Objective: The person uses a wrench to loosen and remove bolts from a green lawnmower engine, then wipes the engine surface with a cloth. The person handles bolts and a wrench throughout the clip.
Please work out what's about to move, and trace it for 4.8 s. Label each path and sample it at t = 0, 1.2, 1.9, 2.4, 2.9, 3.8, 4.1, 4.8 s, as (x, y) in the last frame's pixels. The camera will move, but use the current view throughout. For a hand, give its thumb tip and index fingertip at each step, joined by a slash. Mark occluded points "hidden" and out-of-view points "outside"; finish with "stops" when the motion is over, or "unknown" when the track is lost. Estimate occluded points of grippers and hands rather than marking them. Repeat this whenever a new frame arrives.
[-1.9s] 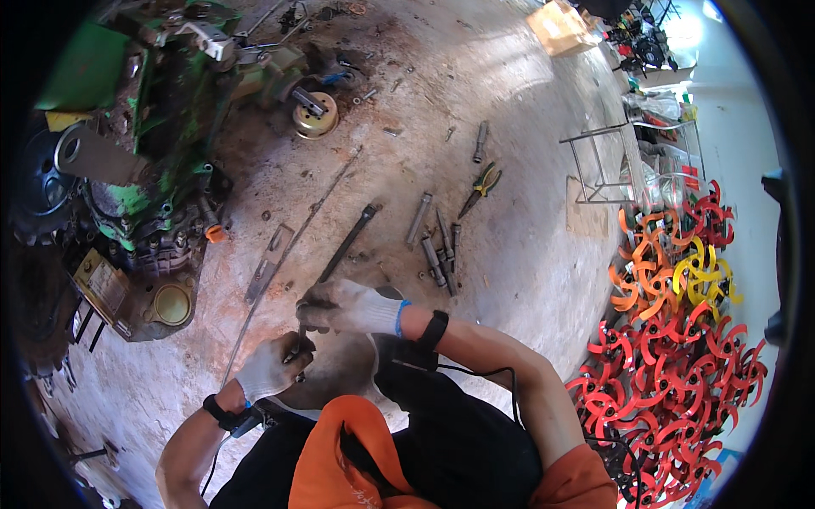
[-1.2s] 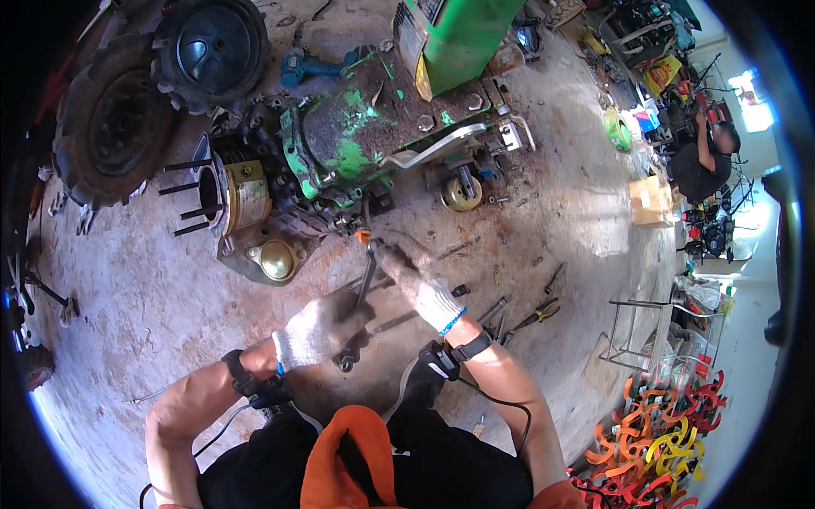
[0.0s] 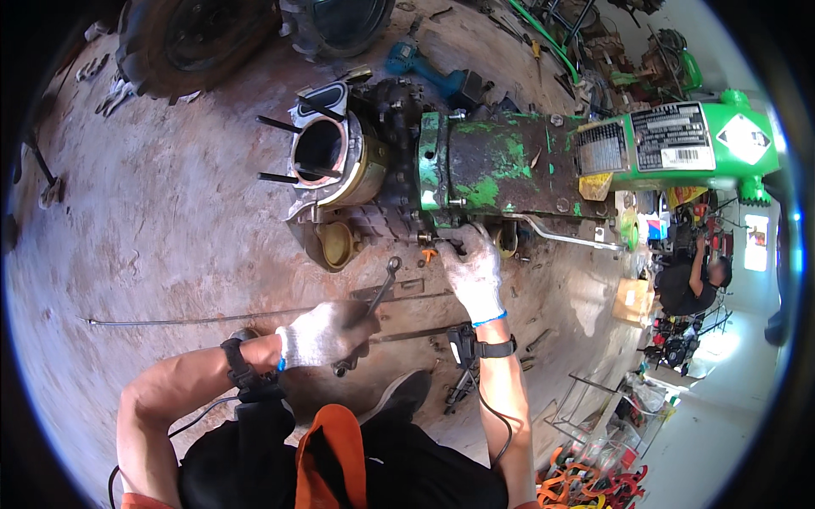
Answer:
double-ended ring wrench: (368, 316) (364, 316) (364, 313) (360, 310) (367, 309) (366, 264) (369, 245) (417, 271)
left hand: (374, 324)/(372, 333) (370, 327)/(368, 335) (370, 326)/(365, 333) (367, 322)/(365, 329) (371, 321)/(370, 329) (379, 271)/(383, 243) (370, 255)/(384, 215) (424, 310)/(419, 298)
right hand: (441, 246)/(444, 238) (418, 243)/(428, 238) (419, 242)/(428, 233) (451, 290)/(447, 283) (438, 299)/(445, 294) (388, 239)/(385, 242) (376, 246)/(375, 247) (432, 268)/(429, 250)

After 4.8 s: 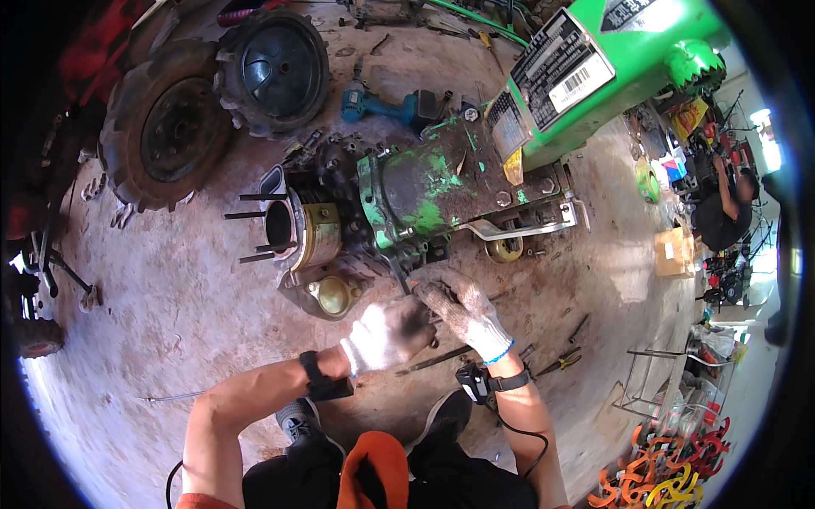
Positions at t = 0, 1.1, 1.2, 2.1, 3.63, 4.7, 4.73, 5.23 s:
double-ended ring wrench: (411, 300) (412, 303) (405, 292) (356, 290) (375, 302) (343, 283) (339, 278) (380, 284)
left hand: (427, 335)/(420, 325) (425, 331)/(423, 322) (426, 324)/(423, 315) (363, 306)/(380, 304) (387, 312)/(399, 319) (347, 291)/(364, 294) (343, 285)/(360, 288) (390, 314)/(395, 298)
right hand: (424, 294)/(418, 278) (410, 278)/(391, 253) (411, 280)/(393, 257) (392, 288)/(392, 257) (397, 285)/(400, 257) (371, 276)/(375, 232) (367, 275)/(374, 231) (412, 275)/(385, 235)

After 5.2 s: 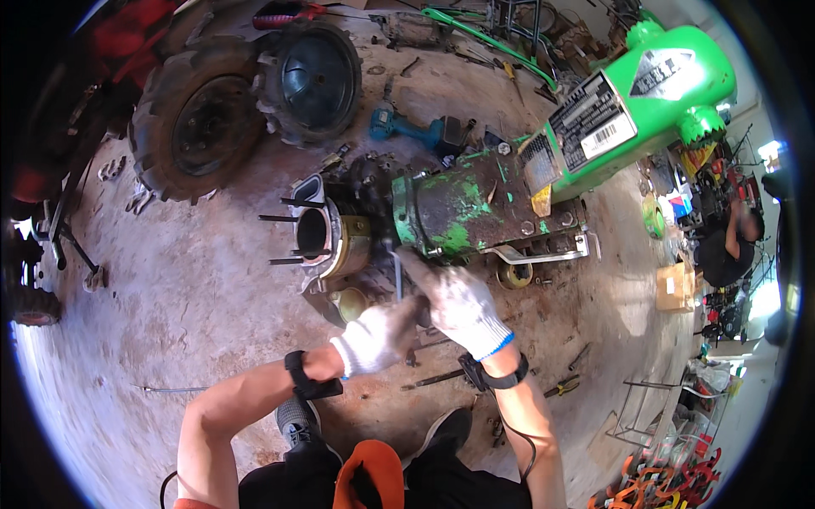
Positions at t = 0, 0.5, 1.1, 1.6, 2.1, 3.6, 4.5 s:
double-ended ring wrench: (400, 299) (391, 350) (306, 227) (308, 168) (311, 257) (299, 186) (348, 274)
left hand: (406, 329)/(413, 313) (384, 374)/(403, 365) (299, 224)/(305, 218) (292, 187)/(322, 169) (326, 245)/(319, 239) (283, 217)/(288, 201) (343, 321)/(353, 259)
right hand: (430, 293)/(409, 253) (407, 322)/(395, 301) (362, 305)/(358, 289) (362, 306)/(358, 285) (361, 320)/(358, 287) (371, 273)/(381, 222) (359, 265)/(360, 212)

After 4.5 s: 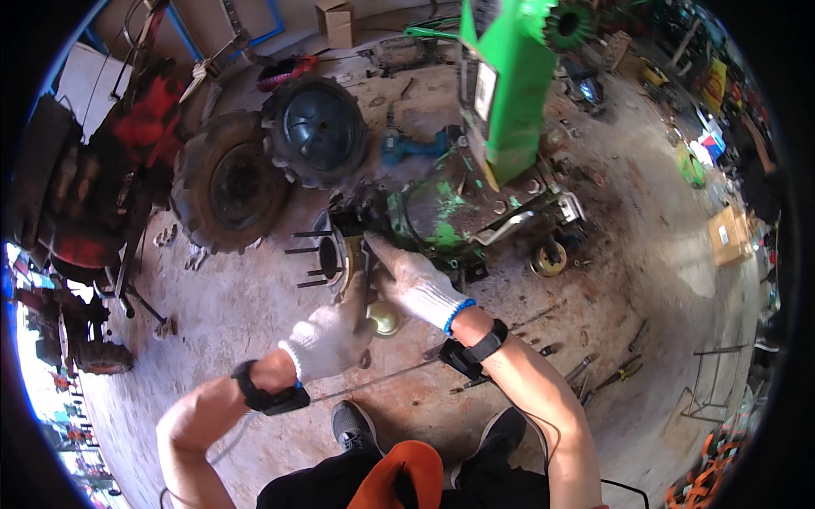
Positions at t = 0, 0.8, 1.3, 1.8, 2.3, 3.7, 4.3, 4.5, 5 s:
double-ended ring wrench: (367, 286) (413, 377) (418, 370) (415, 369) (419, 369) (399, 309) (413, 309) (409, 309) (416, 326)
left hand: (363, 326)/(365, 272) (406, 383)/(400, 379) (415, 375)/(410, 371) (410, 379)/(406, 369) (416, 380)/(411, 371) (401, 320)/(403, 321) (416, 314)/(417, 301) (410, 314)/(410, 311) (421, 334)/(420, 328)
right hand: (379, 278)/(373, 232) (584, 383)/(586, 377) (529, 350)/(530, 345) (519, 339)/(519, 336) (523, 347)/(526, 338) (416, 297)/(420, 270) (439, 292)/(435, 276) (444, 295)/(434, 280) (445, 292)/(443, 279)

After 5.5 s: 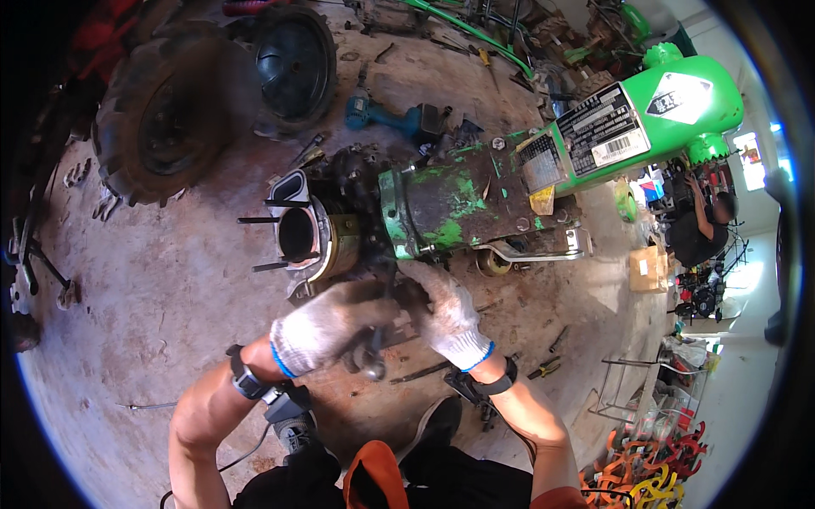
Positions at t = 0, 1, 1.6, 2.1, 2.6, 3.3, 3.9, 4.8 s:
double-ended ring wrench: (382, 312) (403, 277) (431, 341) (494, 296) (517, 282) (508, 320) (529, 284) (435, 321)
left hand: (390, 308)/(392, 318) (429, 299)/(429, 295) (446, 350)/(439, 335) (497, 302)/(494, 313) (527, 292)/(519, 289) (501, 335)/(515, 316) (525, 289)/(525, 280) (424, 338)/(422, 333)
right hand: (405, 288)/(403, 265) (430, 292)/(421, 271) (480, 261)/(492, 235) (490, 272)/(484, 246) (485, 275)/(469, 264) (531, 276)/(522, 255) (572, 237)/(574, 208) (574, 323)/(574, 308)

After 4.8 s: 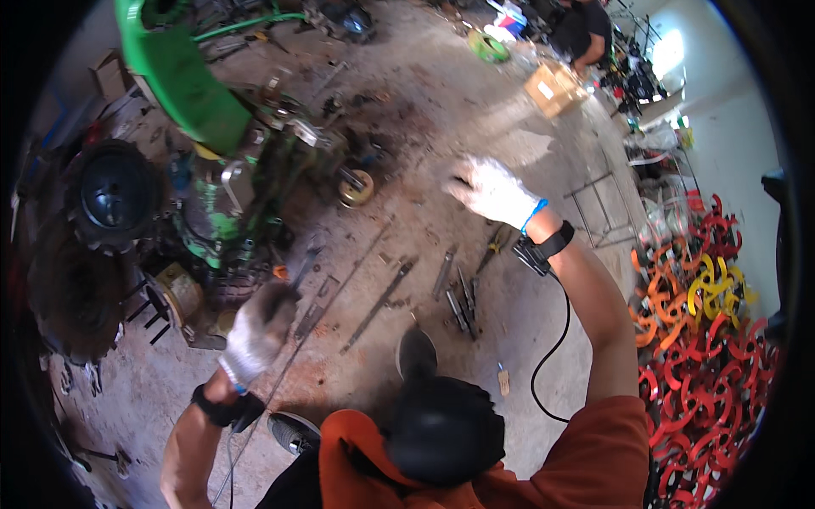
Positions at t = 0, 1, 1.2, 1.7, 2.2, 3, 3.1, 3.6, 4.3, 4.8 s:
double-ended ring wrench: (293, 288) (278, 358) (288, 362) (291, 363) (290, 354) (314, 309) (318, 310) (292, 295) (289, 282) (268, 295)
left hand: (291, 309)/(292, 304) (287, 373)/(273, 365) (286, 377)/(278, 369) (288, 375)/(284, 369) (287, 369)/(280, 362) (324, 312)/(321, 311) (328, 308)/(329, 312) (285, 302)/(306, 302) (284, 250)/(302, 251) (268, 275)/(287, 277)
right hand: (449, 190)/(441, 177) (458, 292)/(472, 274) (430, 279)/(436, 259) (325, 269)/(327, 266) (316, 256)/(314, 254) (348, 148)/(352, 143) (351, 124)/(358, 117) (317, 102)/(327, 98) (306, 114)/(307, 106) (300, 124)/(297, 102)

